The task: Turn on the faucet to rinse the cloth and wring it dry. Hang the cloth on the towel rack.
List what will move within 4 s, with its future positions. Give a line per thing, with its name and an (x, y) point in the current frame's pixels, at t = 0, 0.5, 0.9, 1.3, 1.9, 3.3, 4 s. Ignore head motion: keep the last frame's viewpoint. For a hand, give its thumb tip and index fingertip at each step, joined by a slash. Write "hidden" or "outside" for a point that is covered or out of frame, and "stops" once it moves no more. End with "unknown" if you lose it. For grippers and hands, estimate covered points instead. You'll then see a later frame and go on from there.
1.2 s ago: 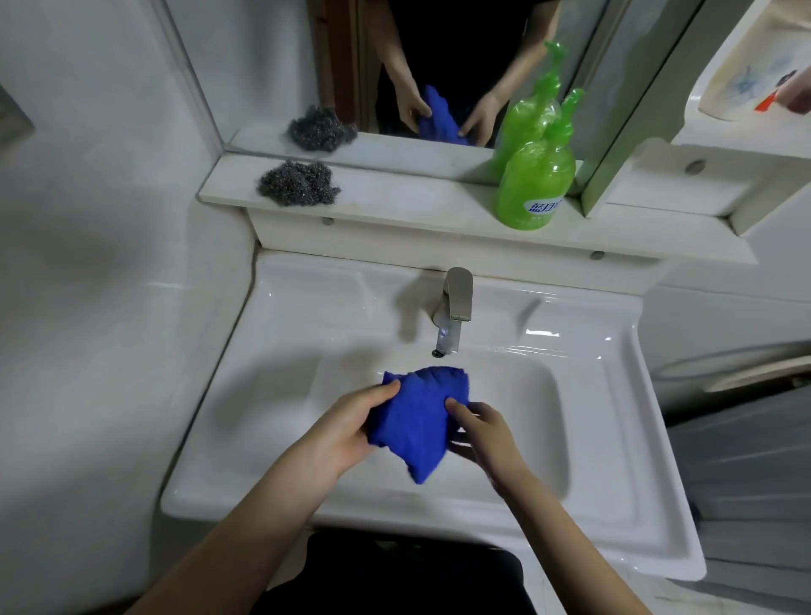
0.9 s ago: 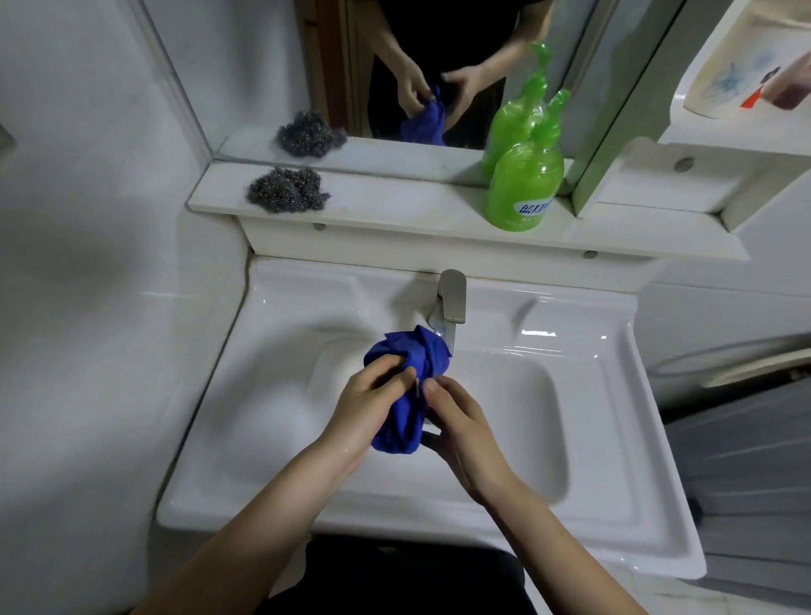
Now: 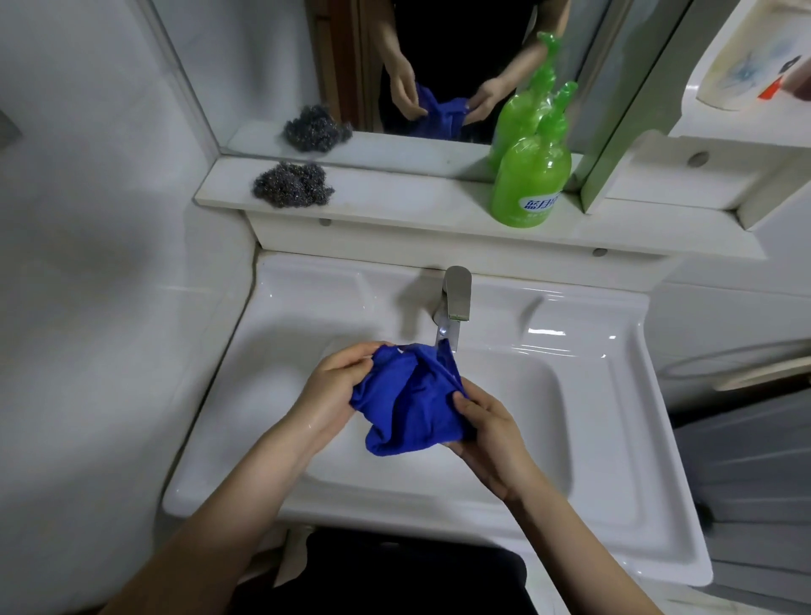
blue cloth: (411, 398) (416, 433) (436, 446) (444, 435) (543, 503) outside outside
left hand: (371, 363)/(395, 351) (342, 409)/(349, 404) (353, 438)/(359, 422) (378, 442)/(378, 431) (398, 416)/(406, 416) outside outside
right hand: (452, 395)/(431, 376) (485, 426)/(474, 418) (510, 427)/(501, 415) (508, 399)/(501, 394) (571, 529)/(560, 527) outside outside

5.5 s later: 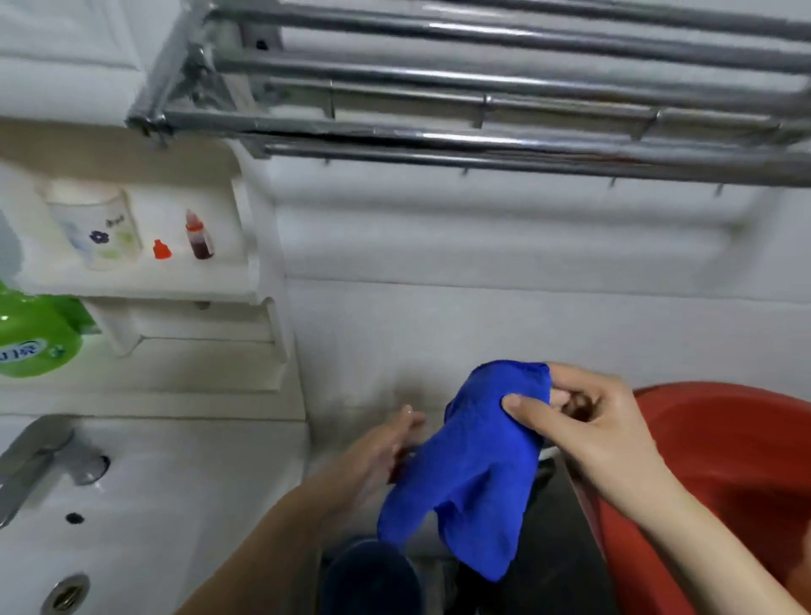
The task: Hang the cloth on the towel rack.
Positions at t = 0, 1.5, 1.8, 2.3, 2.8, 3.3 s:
blue cloth: (479, 463) (464, 254) (471, 244) (482, 232) (481, 209) (500, 220)
left hand: (418, 412)/(437, 429) (384, 99)/(294, 53) (349, 39)/(319, 19) (418, 41)/(426, 57) (421, 128)/(423, 115) (457, 122)/(447, 121)
right hand: (506, 400)/(499, 404) (591, 100)/(618, 47) (624, 100)/(580, 115) (607, 9)/(585, 75) (588, 153)/(565, 132) (619, 120)/(576, 122)

